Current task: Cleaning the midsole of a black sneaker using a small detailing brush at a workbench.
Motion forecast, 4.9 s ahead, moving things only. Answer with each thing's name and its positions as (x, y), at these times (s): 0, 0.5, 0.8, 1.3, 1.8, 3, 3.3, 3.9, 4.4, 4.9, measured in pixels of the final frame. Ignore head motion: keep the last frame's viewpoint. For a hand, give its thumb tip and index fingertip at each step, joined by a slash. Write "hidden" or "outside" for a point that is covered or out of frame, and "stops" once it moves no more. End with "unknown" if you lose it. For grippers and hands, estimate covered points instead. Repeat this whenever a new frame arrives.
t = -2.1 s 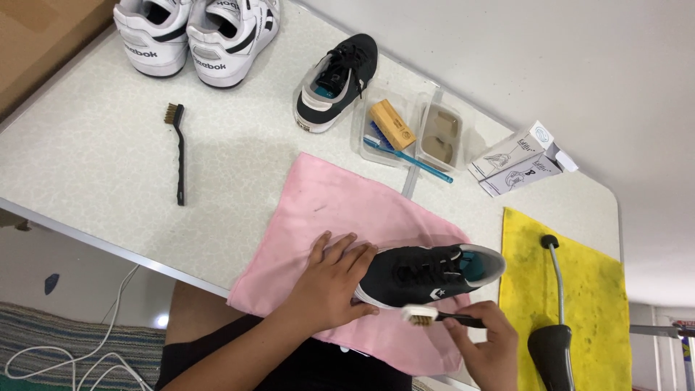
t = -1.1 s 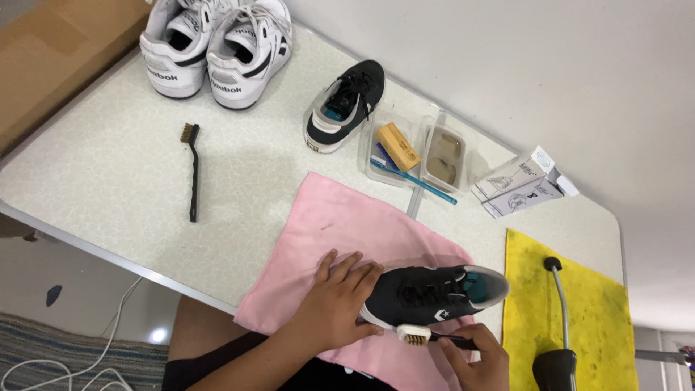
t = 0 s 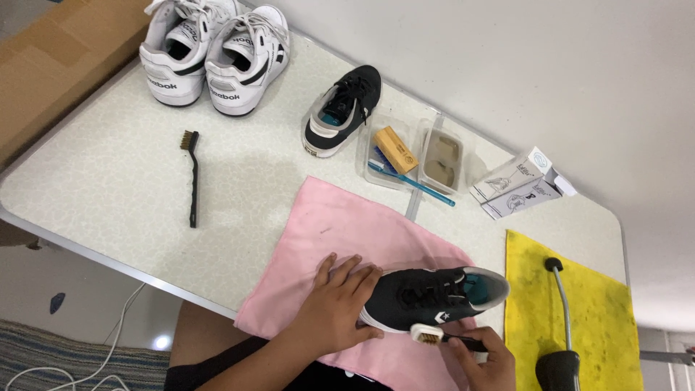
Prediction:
white-headed detailing brush with black handle: (447, 338) (437, 338) (450, 337) (439, 337) (436, 339) (432, 340) (430, 339) (435, 338) (439, 337) (441, 338)
right hand: (453, 341)/(462, 341) (443, 342)/(454, 339) (458, 341)/(467, 341) (445, 340)/(456, 341) (443, 341)/(450, 339) (437, 339)/(434, 336) (440, 340)/(434, 332) (435, 344)/(444, 334) (437, 341)/(449, 332) (439, 341)/(450, 333)

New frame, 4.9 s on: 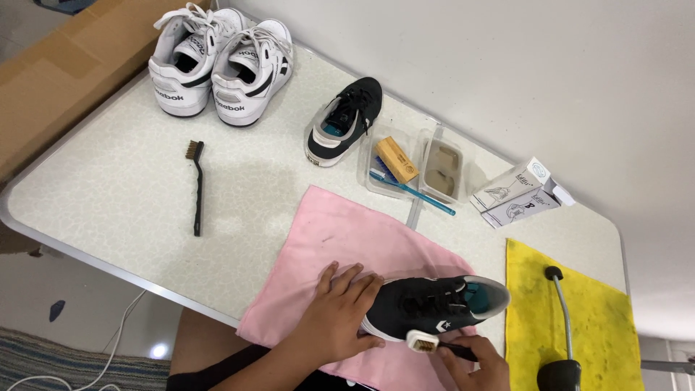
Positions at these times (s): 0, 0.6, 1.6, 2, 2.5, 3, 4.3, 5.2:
white-headed detailing brush with black handle: (442, 346) (443, 345) (431, 344) (417, 349) (427, 351) (438, 352) (433, 346) (421, 350)
right hand: (440, 350)/(451, 342) (443, 352)/(448, 344) (432, 353)/(442, 343) (419, 357)/(433, 346) (430, 359)/(444, 349) (440, 363)/(455, 351) (431, 352)/(445, 351) (421, 357)/(437, 351)

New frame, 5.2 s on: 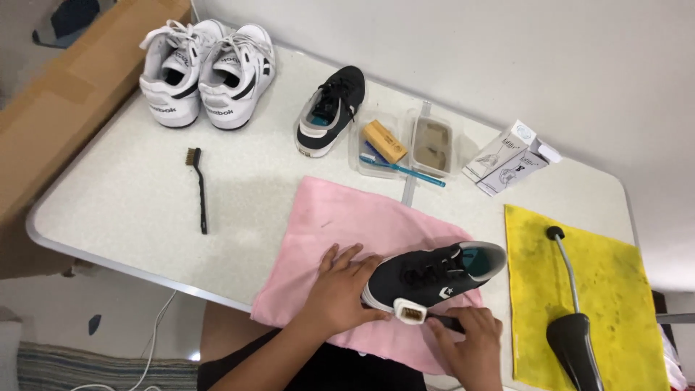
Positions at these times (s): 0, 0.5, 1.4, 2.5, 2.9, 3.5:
white-headed detailing brush with black handle: (429, 317) (448, 309) (460, 310) (476, 299) (474, 300) (433, 270)
left hand: (390, 320)/(380, 259) (388, 320)/(379, 258) (386, 317)/(377, 257) (421, 342)/(434, 329) (402, 366)/(406, 307) (320, 281)/(305, 242)
right hand: (430, 323)/(444, 317) (448, 317)/(463, 310) (460, 316)/(473, 304) (473, 307)/(480, 302) (471, 307)/(479, 303) (439, 292)/(452, 274)

